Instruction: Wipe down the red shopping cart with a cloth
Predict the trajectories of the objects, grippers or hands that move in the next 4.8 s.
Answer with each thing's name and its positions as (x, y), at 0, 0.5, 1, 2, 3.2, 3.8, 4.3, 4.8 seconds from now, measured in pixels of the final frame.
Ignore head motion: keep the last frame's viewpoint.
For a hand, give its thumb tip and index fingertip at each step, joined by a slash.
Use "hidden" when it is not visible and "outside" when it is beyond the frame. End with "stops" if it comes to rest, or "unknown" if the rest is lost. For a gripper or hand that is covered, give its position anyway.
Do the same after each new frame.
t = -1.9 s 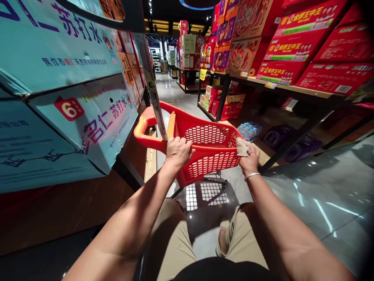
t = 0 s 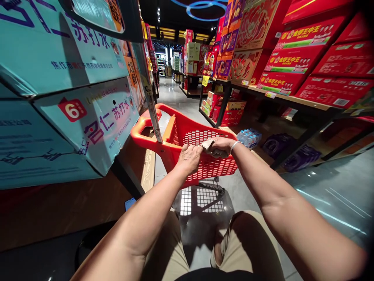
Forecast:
off-white cloth: (210, 147) (234, 153) (232, 154) (242, 168) (212, 160) (233, 161) (236, 154) hidden
left hand: (197, 157)/(202, 148) (196, 155)/(197, 157) (198, 153)/(196, 151) (203, 159)/(202, 153) (206, 161)/(210, 154) (213, 168)/(212, 162) (217, 177)/(212, 174) (215, 178)/(213, 174)
right hand: (210, 151)/(207, 148) (236, 158)/(233, 155) (234, 158)/(230, 153) (239, 167)/(242, 164) (219, 168)/(210, 159) (236, 168)/(231, 160) (235, 161)/(233, 156) unknown

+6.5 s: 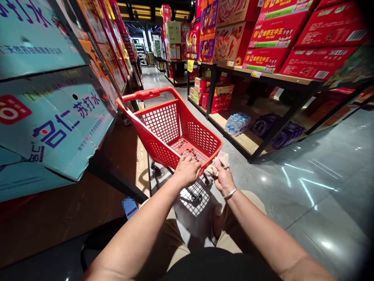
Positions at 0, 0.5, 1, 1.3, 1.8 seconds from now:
red shopping cart: (174, 134) (173, 133) (172, 135) (170, 135) (165, 138)
off-white cloth: (219, 164) (202, 171) (210, 168) (205, 164) (201, 160)
left hand: (200, 168)/(198, 170) (199, 183)/(197, 173) (197, 170)/(193, 173) (195, 170)/(191, 174) (193, 174)/(190, 176)
right hand: (217, 159)/(222, 155) (198, 185)/(195, 178) (207, 175)/(205, 167) (209, 171)/(203, 157) (206, 160)/(198, 155)

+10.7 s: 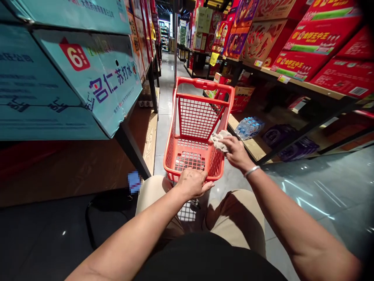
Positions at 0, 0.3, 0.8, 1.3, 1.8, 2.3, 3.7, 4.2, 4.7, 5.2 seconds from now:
red shopping cart: (196, 134) (194, 133) (196, 131) (197, 127) (196, 128) (193, 128) (202, 132) (202, 128) (200, 127) (199, 125)
off-white cloth: (220, 140) (216, 147) (219, 134) (209, 152) (210, 136) (212, 131) hidden (208, 163) (216, 132) (209, 133)
left hand: (213, 184)/(204, 179) (213, 181)/(203, 179) (209, 173)/(210, 172) (205, 168)/(202, 166) (208, 166)/(207, 162) (207, 168)/(202, 169) (215, 184)/(209, 184) (215, 177)/(208, 177) (206, 171)/(201, 170) (199, 157)/(199, 150)
right hand: (226, 151)/(217, 142) (220, 158)/(214, 146) (221, 143)/(217, 133) (212, 166)/(205, 153) (212, 144)/(206, 139) (210, 134)/(213, 132) unknown

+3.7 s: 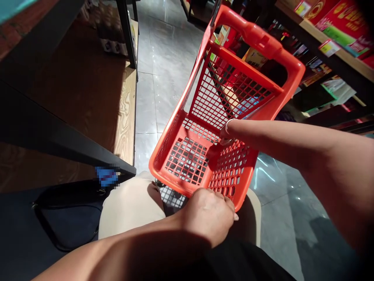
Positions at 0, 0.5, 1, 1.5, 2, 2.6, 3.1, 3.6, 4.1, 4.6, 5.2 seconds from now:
red shopping cart: (213, 121) (218, 115) (219, 115) (220, 113) (222, 112) (223, 118) (226, 116) (228, 118) (231, 116) (239, 122) (232, 120)
off-white cloth: hidden (221, 175) (238, 125) (230, 128) (225, 133) (278, 95) (210, 151) (236, 134) (251, 128) (197, 155) (179, 160)
left hand: (233, 217)/(221, 211) (234, 205)/(220, 199) (222, 196)/(209, 187) (213, 172)/(210, 155) (203, 165)/(205, 152) (198, 160)/(201, 148) (198, 154)/(197, 146) (192, 158)/(194, 147) (202, 143)/(198, 138) (212, 130)/(194, 146) (187, 142)/(187, 136)

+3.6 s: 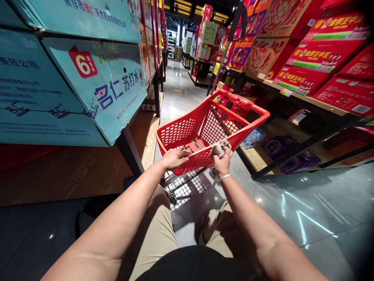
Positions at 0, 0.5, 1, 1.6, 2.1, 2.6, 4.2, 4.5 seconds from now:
red shopping cart: (207, 137) (210, 136) (213, 138) (210, 137) (210, 138) (210, 138) (211, 151) (209, 152)
off-white cloth: (220, 148) (232, 144) (195, 163) (184, 167) (214, 157) (211, 168) (226, 158) (271, 156)
left hand: (188, 159)/(191, 155) (195, 151)/(194, 151) (196, 142)/(191, 156) (185, 150)/(187, 149) (184, 149)/(183, 151) (198, 152)/(198, 146) (199, 163)/(200, 159) (198, 163)/(200, 158)
right hand: (217, 154)/(223, 146) (227, 150)/(233, 144) (188, 171)/(188, 159) (190, 171)/(182, 164) (218, 168)/(213, 159) (213, 173)/(209, 166) (232, 168)/(225, 160) (277, 163)/(270, 152)

